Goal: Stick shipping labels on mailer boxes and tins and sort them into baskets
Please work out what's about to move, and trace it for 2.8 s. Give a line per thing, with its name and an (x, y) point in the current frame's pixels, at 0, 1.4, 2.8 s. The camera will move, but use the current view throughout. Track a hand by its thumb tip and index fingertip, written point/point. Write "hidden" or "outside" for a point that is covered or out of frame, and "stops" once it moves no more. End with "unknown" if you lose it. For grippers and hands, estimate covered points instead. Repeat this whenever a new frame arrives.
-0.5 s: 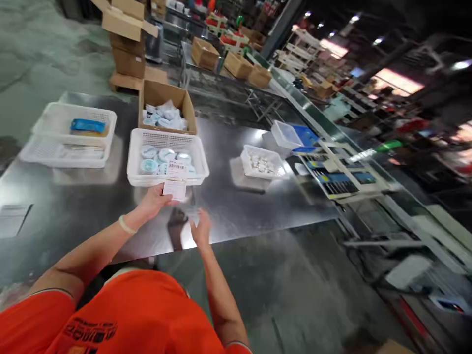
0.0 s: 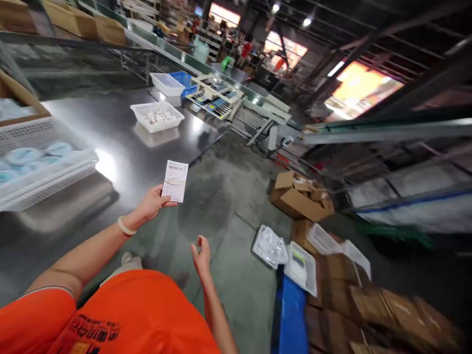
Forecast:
pink-white shipping label sheet: (175, 181) outside outside
left hand: (177, 198)/(177, 189) outside outside
right hand: (192, 244)/(195, 238) outside outside

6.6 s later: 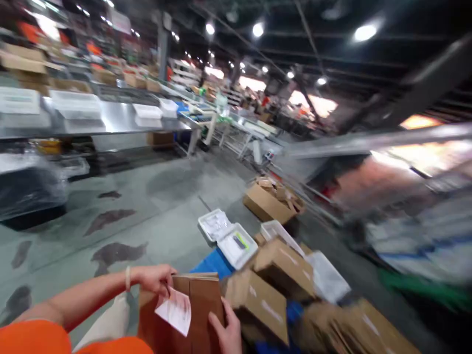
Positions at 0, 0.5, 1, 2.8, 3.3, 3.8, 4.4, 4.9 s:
pink-white shipping label sheet: hidden (85, 196) (61, 151) (55, 108) (66, 107) (74, 116) (71, 114) (78, 122)
flat cardboard mailer box: (184, 317) (116, 211) (102, 171) (88, 120) stops
right hand: (210, 305)/(215, 294) (100, 208)/(113, 205) (98, 161)/(105, 163) (40, 84)/(40, 86) (67, 100)/(71, 104) (74, 103)/(79, 108) (73, 112)/(78, 114) (80, 120)/(81, 121)

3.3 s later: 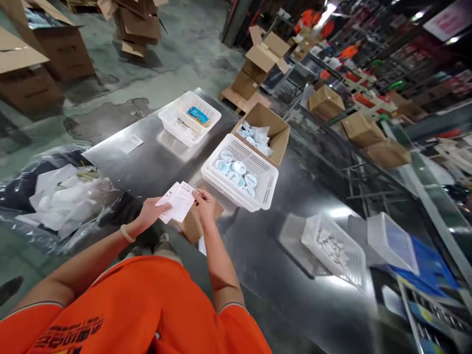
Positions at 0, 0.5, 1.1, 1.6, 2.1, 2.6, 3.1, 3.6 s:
pink-white shipping label sheet: (176, 202) (162, 236) (168, 220) (163, 237) (165, 234) (166, 239) (159, 230) (154, 222)
right hand: (192, 191)/(194, 194) (191, 209)/(192, 215) (166, 231)/(179, 224) (167, 239)/(169, 239) (170, 235)/(172, 236) (197, 216)/(198, 220) (198, 212)/(206, 208) (208, 230)/(213, 223)

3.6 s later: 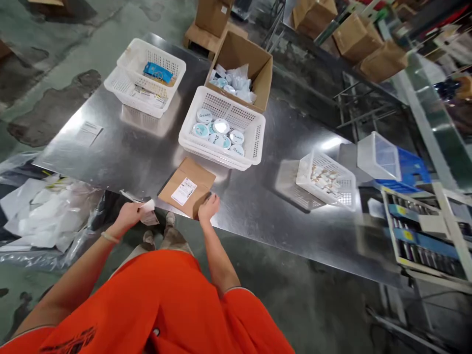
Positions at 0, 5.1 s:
pink-white shipping label sheet: (147, 211) (160, 211)
flat cardboard mailer box: (187, 188) (220, 127)
white shipping sticker: (184, 191) (230, 128)
left hand: (144, 207)/(147, 205) (158, 194)/(158, 190)
right hand: (205, 201)/(208, 193) (162, 217)/(168, 212)

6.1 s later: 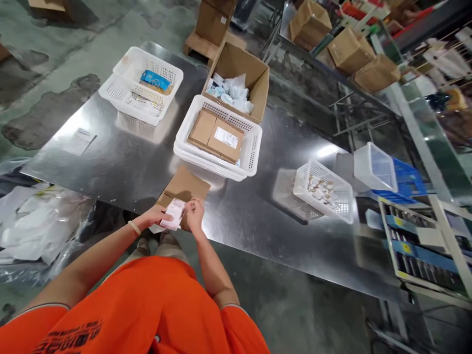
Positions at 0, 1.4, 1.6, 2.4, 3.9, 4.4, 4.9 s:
pink-white shipping label sheet: (168, 217) (160, 214) (154, 219) (95, 213) (92, 229) (78, 233) (136, 229)
flat cardboard mailer box: (183, 195) (182, 198) (186, 205) (222, 140) stops
white shipping sticker: (176, 209) (187, 189) (188, 193) (231, 144) stops
left hand: (175, 222)/(172, 219) (159, 209)/(160, 199) (157, 210)/(158, 206) (69, 209)/(52, 200) unknown
right hand: (187, 204)/(186, 207) (200, 194)/(205, 194) (201, 197)/(210, 191) (124, 229)/(122, 214) (98, 229)/(113, 224) (95, 223)/(108, 222) (124, 215)/(136, 217)

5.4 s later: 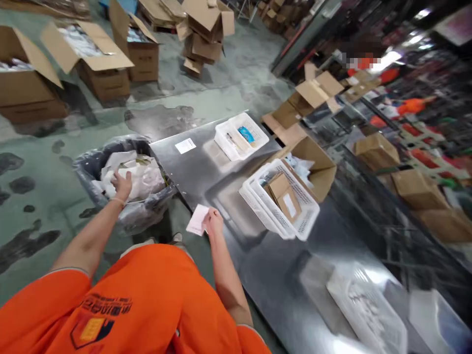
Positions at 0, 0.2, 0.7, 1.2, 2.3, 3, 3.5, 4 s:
pink-white shipping label sheet: (198, 219) (201, 208) (209, 211) (237, 207) (270, 210) (272, 190) (261, 170) (240, 147)
left hand: (142, 170)/(132, 169) (182, 196)/(174, 184) (215, 203)/(217, 200) (248, 201)/(244, 193) (283, 207)/(277, 198) (282, 192)/(277, 188) (267, 169)/(264, 168) (240, 144)/(239, 138)
right hand: (207, 204)/(209, 212) (218, 201)/(217, 210) (219, 218)/(223, 214) (238, 218)/(238, 222) (270, 220)/(267, 222) (287, 195)/(281, 199) (279, 187)/(271, 191) (266, 193)/(260, 196)

